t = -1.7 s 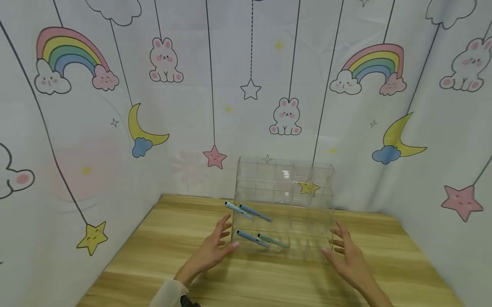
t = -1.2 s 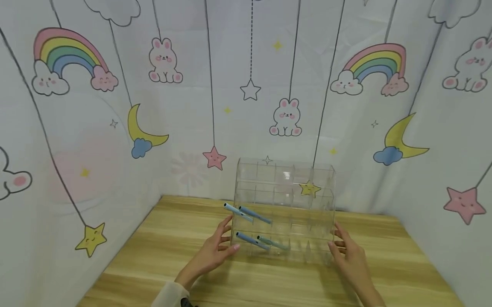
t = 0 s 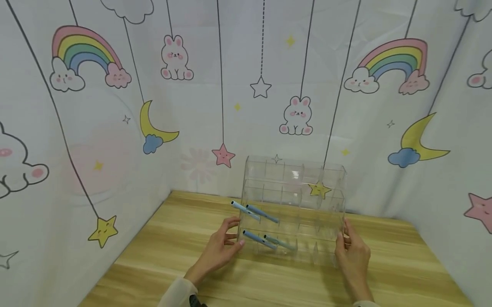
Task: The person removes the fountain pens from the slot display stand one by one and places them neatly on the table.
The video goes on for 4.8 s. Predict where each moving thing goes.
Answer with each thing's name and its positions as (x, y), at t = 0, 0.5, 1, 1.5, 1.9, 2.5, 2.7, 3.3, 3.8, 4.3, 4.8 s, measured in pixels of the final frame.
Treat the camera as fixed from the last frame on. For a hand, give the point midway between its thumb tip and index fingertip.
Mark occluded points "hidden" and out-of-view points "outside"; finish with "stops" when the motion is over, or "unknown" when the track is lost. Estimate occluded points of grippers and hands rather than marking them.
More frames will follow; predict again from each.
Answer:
blue fountain pen: (258, 240) (258, 240) (255, 238) (252, 235) (249, 230) (233, 222) (232, 222) (224, 221) (218, 220) (215, 225) (214, 227)
left hand: (239, 228) (242, 234) (239, 229) (236, 225) (235, 219) (225, 206) (225, 206) (218, 202) (213, 200) stops

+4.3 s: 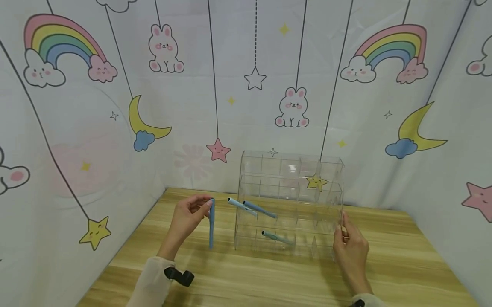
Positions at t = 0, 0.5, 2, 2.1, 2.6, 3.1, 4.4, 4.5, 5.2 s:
blue fountain pen: (211, 223) (210, 225) (211, 239) (211, 238) (210, 240) (208, 242) stops
left hand: (209, 200) (208, 200) (209, 213) (209, 213) (209, 215) (208, 218) (209, 222) stops

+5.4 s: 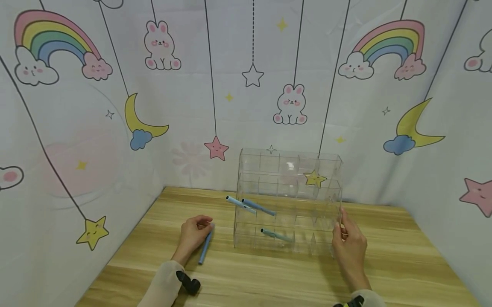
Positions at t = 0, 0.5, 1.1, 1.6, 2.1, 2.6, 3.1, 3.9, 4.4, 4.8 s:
pale blue fountain pen: (241, 204) (241, 204) (241, 204) (241, 204) (241, 204) (241, 204) (238, 203) (233, 199) (229, 198) (226, 197)
left hand: (209, 221) (208, 220) (213, 212) (219, 205) (225, 201) (227, 199) (222, 195) (215, 191) (211, 189) (208, 188)

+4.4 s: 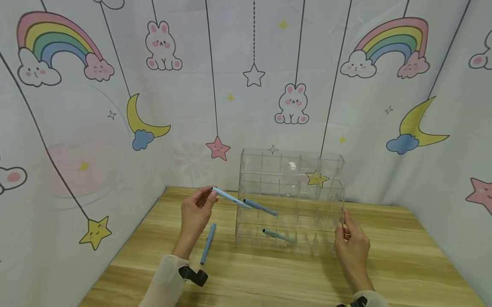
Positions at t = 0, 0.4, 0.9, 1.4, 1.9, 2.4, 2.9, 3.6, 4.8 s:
pale blue fountain pen: (231, 198) (228, 197) (225, 195) (217, 198) (214, 201) (208, 207) (205, 210) (206, 216) (202, 231)
left hand: (213, 189) (210, 188) (206, 186) (203, 184) (202, 184) (203, 185) (202, 187) (204, 192) (203, 206)

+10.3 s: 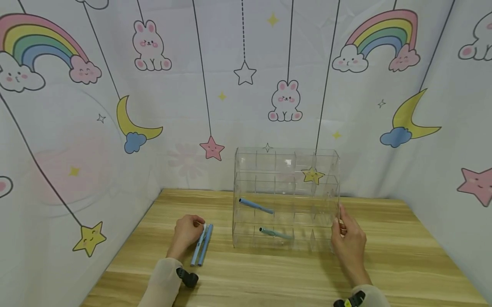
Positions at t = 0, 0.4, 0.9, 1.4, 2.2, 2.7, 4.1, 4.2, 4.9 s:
left hand: (200, 223) (199, 223) (199, 223) (199, 223) (213, 206) (219, 201) (236, 198) stops

